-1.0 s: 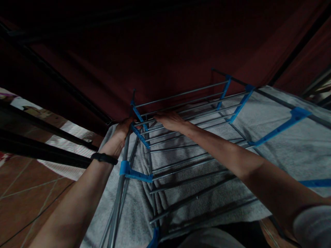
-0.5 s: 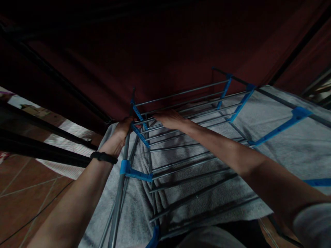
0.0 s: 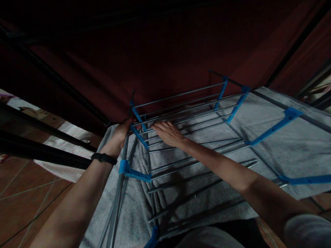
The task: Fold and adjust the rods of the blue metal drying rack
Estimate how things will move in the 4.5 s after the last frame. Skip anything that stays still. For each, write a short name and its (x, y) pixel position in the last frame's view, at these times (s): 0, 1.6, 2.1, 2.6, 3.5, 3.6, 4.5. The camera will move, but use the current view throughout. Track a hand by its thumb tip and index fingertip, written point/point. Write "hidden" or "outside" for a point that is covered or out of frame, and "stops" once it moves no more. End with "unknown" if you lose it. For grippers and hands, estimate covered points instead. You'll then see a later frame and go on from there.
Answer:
blue and gray metal rack: (192, 148) (201, 149) (201, 149) (201, 149) (198, 144) stops
silver metal rod: (197, 144) (201, 145) (205, 145) (218, 167) (228, 179) (229, 179) (221, 169)
right hand: (158, 132)/(151, 129) (216, 144)/(211, 141) (219, 142)/(215, 141) (234, 164)/(229, 161) (245, 172)/(240, 167) (246, 172)/(240, 167) (241, 163)/(235, 159)

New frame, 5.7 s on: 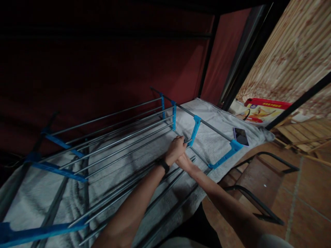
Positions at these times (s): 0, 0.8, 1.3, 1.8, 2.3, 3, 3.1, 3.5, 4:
silver metal rod: (147, 171) (148, 170) (147, 170) (147, 171) (143, 176) stops
silver metal rod: (147, 189) (147, 189) (147, 189) (147, 189) (147, 193) (147, 198) (139, 205) (133, 194) (139, 184)
left hand: (184, 145)/(186, 140) (186, 145)/(186, 145) (186, 145)/(187, 146) (185, 146)/(187, 146) (160, 179)/(165, 172) (146, 208)/(154, 194) (143, 212)/(152, 195) (137, 193)/(143, 179) (143, 183)/(148, 172)

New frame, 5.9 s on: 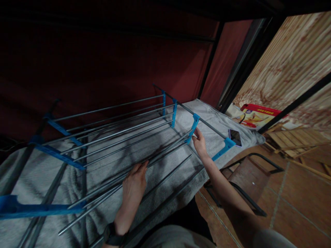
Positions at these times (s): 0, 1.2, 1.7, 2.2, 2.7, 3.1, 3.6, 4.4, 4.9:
blue and gray metal rack: (142, 148) (140, 151) (138, 155) (138, 155) (145, 151) (146, 151) stops
silver metal rod: (137, 171) (137, 168) (143, 164) (145, 158) (145, 158) (143, 158) (143, 159) stops
left hand: (143, 169)/(147, 162) (141, 168)/(147, 158) (142, 167)/(147, 157) (104, 224)/(110, 201) (15, 208)/(53, 194) (29, 201)/(64, 198) (38, 197)/(59, 199) (41, 191)/(65, 196) (43, 187)/(74, 192)
right hand: (193, 137)/(194, 127) (192, 137)/(195, 128) (160, 162)/(148, 157) (152, 159)/(142, 160) (149, 159)/(143, 159) (150, 158)/(142, 157) (152, 157)/(144, 157) (153, 156)/(146, 154) (153, 155)/(146, 153)

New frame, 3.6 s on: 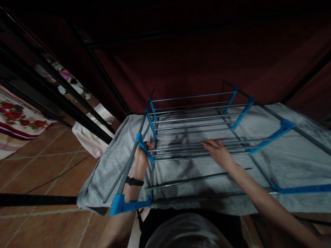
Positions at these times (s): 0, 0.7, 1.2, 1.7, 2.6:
left hand: (143, 140)/(150, 147) (146, 138)/(154, 146) (147, 136)/(157, 146) stops

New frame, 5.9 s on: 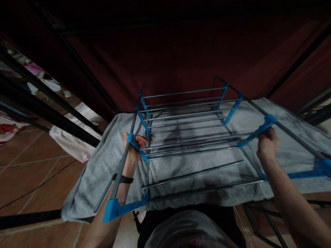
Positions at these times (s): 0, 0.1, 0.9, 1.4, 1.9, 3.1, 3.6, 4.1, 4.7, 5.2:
silver metal rod: (194, 174) (194, 174) (196, 173) (196, 174) (204, 161) (201, 134) (204, 134) (207, 134) (205, 130) (208, 129)
left hand: (125, 132)/(144, 142) (125, 132)/(144, 142) (124, 133)/(142, 137) (127, 133)/(139, 135) (130, 131)/(138, 134) (131, 130)/(137, 133) (134, 129)/(137, 132) (185, 117)/(186, 108) (259, 129)/(258, 127) (263, 127)/(257, 129)

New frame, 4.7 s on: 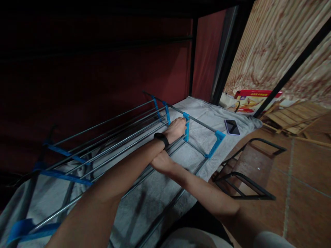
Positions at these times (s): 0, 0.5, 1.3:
right hand: (148, 158)/(147, 161) (172, 158)/(163, 159) (185, 117)/(187, 120)

